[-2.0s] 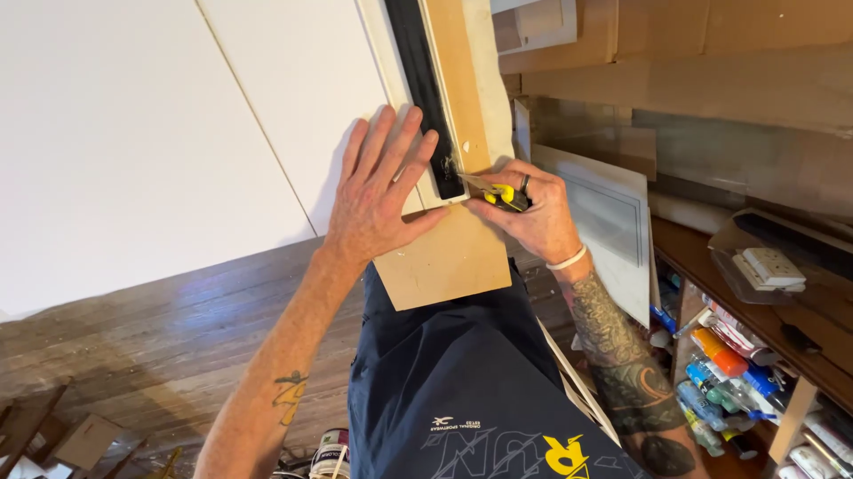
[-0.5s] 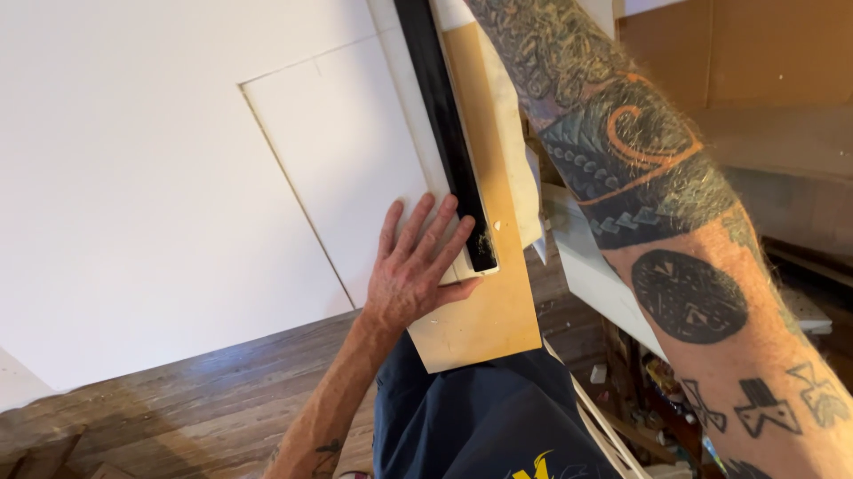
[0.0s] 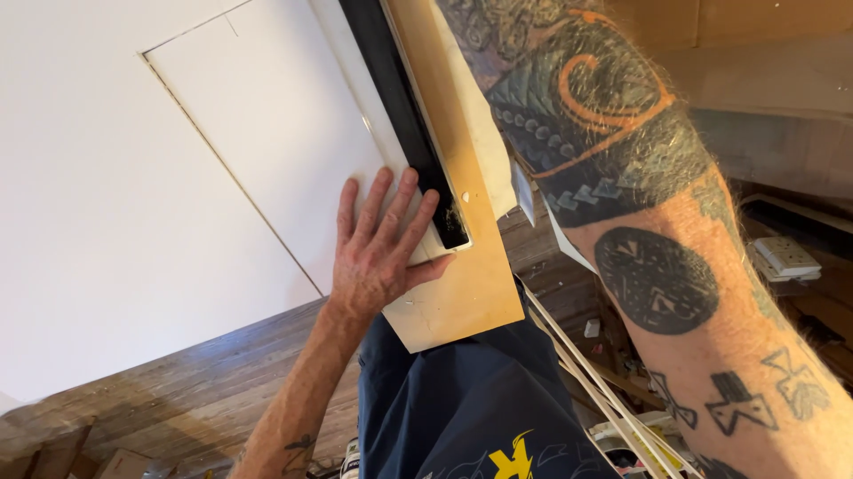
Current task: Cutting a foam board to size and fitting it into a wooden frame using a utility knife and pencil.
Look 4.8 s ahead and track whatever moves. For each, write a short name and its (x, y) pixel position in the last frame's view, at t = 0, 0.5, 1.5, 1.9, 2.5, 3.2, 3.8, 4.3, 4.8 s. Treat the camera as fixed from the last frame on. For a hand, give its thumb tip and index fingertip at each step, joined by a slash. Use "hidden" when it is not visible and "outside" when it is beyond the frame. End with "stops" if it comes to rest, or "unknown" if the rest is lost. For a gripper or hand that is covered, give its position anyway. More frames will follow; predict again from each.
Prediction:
yellow and black utility knife: hidden hidden (439, 72) (432, 77) (424, 47) outside (443, 4) outside outside
long black straightedge ruler: (403, 117) (403, 89) (393, 47) (391, 42) (386, 38) (380, 14) (390, 8) (391, 32) (385, 29)
left hand: (456, 249)/(440, 191) (461, 255)/(438, 190) (460, 245)/(445, 190) (459, 246)/(443, 190) (460, 250)/(440, 193) (464, 257)/(444, 197) (423, 118)/outside stops

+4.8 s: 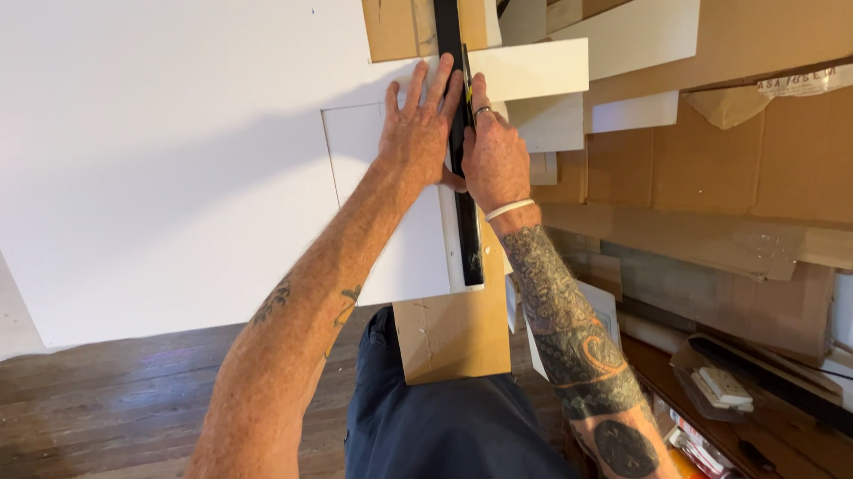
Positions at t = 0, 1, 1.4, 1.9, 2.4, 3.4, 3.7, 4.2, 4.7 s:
yellow and black utility knife: (469, 96) (482, 100) (474, 105) (481, 177) (482, 99) (474, 244) (509, 234) (552, 219) (512, 240)
long black straightedge ruler: (457, 133) (463, 143) (464, 147) (475, 164) (464, 143) (471, 118) (466, 122) (497, 149) (459, 184)
small white foam board rectangle: (407, 233) (407, 233) (407, 233) (407, 233) (407, 233) (407, 233) (409, 203) (418, 215) (332, 302)
left hand: (466, 190)/(458, 73) (466, 194)/(460, 74) (464, 195)/(459, 76) (468, 196)/(461, 73) (464, 193)/(458, 75) (448, 171)/(407, 103) (394, 312)/(370, 297) (394, 314)/(390, 319) (315, 422)/(311, 409)
right hand: (475, 133)/(483, 74) (476, 120)/(490, 73) (476, 134)/(483, 80) (487, 204)/(493, 154) (483, 124)/(489, 73) (441, 274)/(487, 237) (469, 265)/(517, 232) (510, 260)/(555, 225) (480, 262)/(511, 232)

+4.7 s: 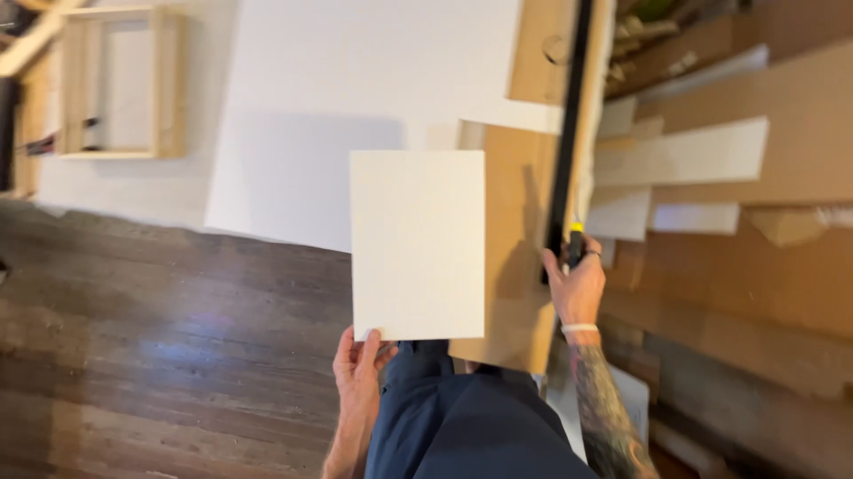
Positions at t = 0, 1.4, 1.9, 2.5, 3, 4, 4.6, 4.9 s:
yellow and black utility knife: (576, 239) (519, 231) stops
long black straightedge ruler: (566, 136) outside stops
small white foam board rectangle: (418, 245) (305, 124) (312, 131) (294, 128) (289, 124) (296, 123) (288, 126) (279, 145)
light wooden frame: (117, 82) outside (254, 110) (266, 111) (270, 112) (281, 113) (266, 111) (258, 130)
left hand: (374, 331)/(373, 323) outside (226, 126)/(235, 113) (227, 142)/(231, 117) (230, 146)/(236, 120) (241, 148)/(241, 128) (225, 155)/(235, 124) (215, 166)/(230, 135)
right hand: (544, 251)/(575, 237) (305, 164)/(340, 142) (321, 161)/(361, 134) (305, 154)/(342, 129) (304, 153)/(337, 127) (333, 158)/(348, 146) (339, 163)/(351, 149) (329, 185)/(346, 169)

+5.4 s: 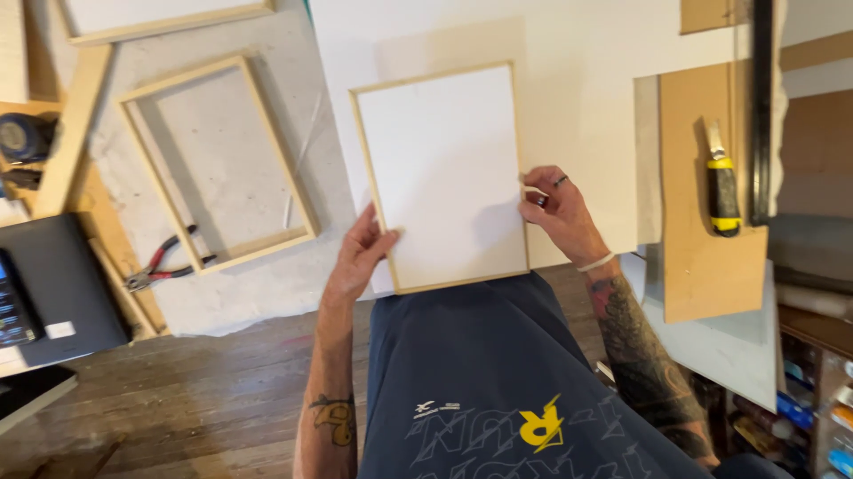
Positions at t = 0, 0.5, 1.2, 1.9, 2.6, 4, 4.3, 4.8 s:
small white foam board rectangle: (444, 180) (434, 161) (443, 167) (451, 155) (524, 109) (444, 154) stops
light wooden frame: (444, 180) (434, 161) (443, 167) (446, 158) (435, 156) (436, 153) stops
left hand: (397, 232)/(385, 193) (385, 222)/(376, 185) (394, 231)/(387, 198) (402, 202)/(393, 183) (400, 201)/(376, 180) (389, 205)/(378, 170) (385, 206)/(371, 170) (387, 198)/(371, 173)
right hand: (523, 208)/(529, 178) (522, 224)/(515, 187) (523, 246)/(515, 196) (505, 211)/(527, 177) (565, 198)/(577, 174) (488, 176)/(512, 139) (480, 179)/(508, 138) (506, 172)/(515, 144)

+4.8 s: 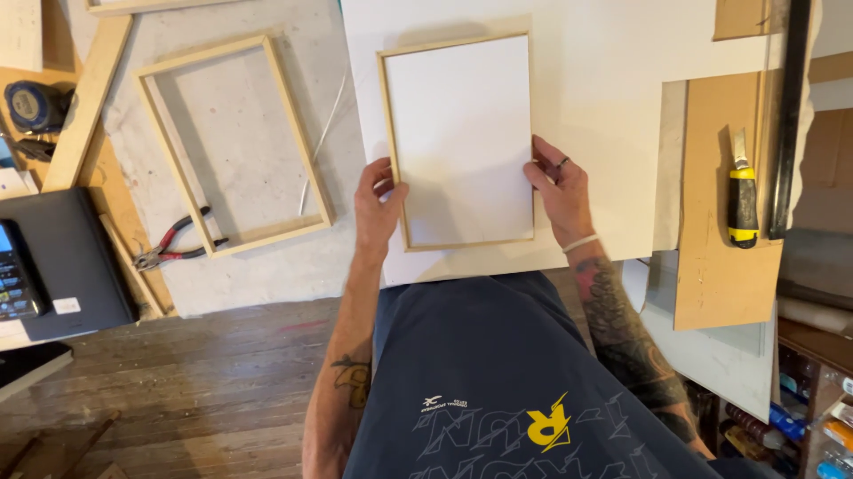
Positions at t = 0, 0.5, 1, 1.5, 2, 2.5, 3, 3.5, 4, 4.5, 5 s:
small white foam board rectangle: (461, 142) (461, 151) (476, 153) (483, 179) (478, 184) (490, 187) (498, 186) (508, 180) (504, 180) (489, 176) (487, 171)
light wooden frame: (461, 142) (461, 151) (476, 153) (483, 177) (479, 181) (491, 183) (499, 180) (507, 170) (498, 166) (482, 167) (485, 163)
left hand: (402, 187)/(387, 160) (395, 197)/(385, 165) (405, 197)/(393, 168) (409, 214)/(403, 185) (401, 218)/(394, 190) (404, 227)/(399, 195) (404, 231)/(404, 213) (405, 240)/(401, 199) (426, 260)/(416, 220) (423, 252)/(415, 225) (398, 238)/(418, 217)
right hand: (527, 166)/(536, 138) (538, 192)/(545, 147) (559, 144)/(555, 126) (583, 80)/(572, 64) (585, 105)/(577, 76) (627, 105)/(615, 76) (655, 100)/(653, 83) (660, 64)/(654, 46) (590, 87)/(605, 59) (522, 278)/(517, 243) (517, 270)/(518, 257)

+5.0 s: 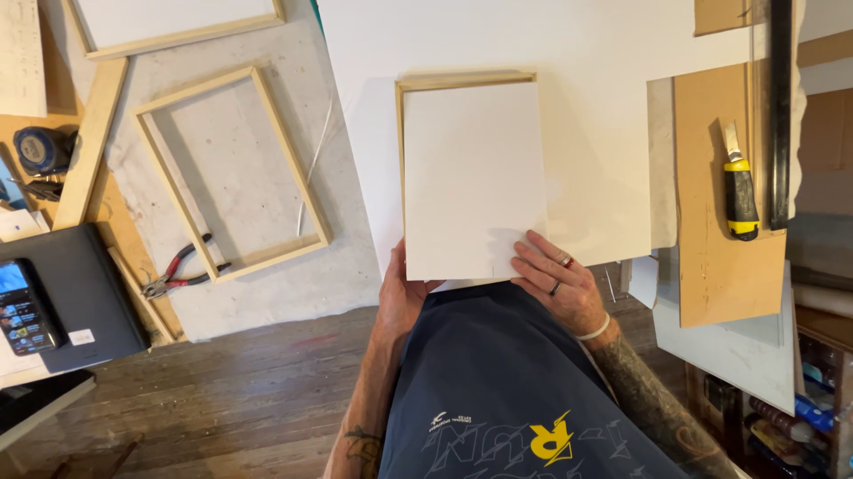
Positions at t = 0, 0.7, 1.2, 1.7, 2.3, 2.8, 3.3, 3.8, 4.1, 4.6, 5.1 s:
small white foam board rectangle: (475, 181) (473, 173) (477, 166) (477, 168) (476, 130) (491, 160) (482, 230) (496, 217) (483, 215) (468, 229) (472, 241)
light wooden frame: (472, 173) (472, 170) (477, 165) (477, 166) (476, 134) (491, 160) (482, 230) (496, 217) (483, 215) (468, 229) (472, 241)
left hand: (392, 252)/(411, 230) (421, 263)/(401, 223) (436, 261)/(398, 213) (436, 262)/(396, 212) (413, 215)/(385, 164) (369, 94)/(375, 76) (395, 190)/(395, 178) (432, 342)/(435, 308) (433, 344)/(436, 312) (392, 242)/(402, 214) (394, 257)/(404, 229)
right hand: (510, 277)/(508, 264) (511, 262)/(511, 248) (516, 258)/(511, 248) (519, 254)/(521, 247) (563, 190)/(551, 170) (578, 40)/(577, 15) (565, 124)/(544, 148) (577, 256)/(558, 266) (572, 251)/(558, 268) (568, 211)/(562, 214) (579, 161)/(572, 162)

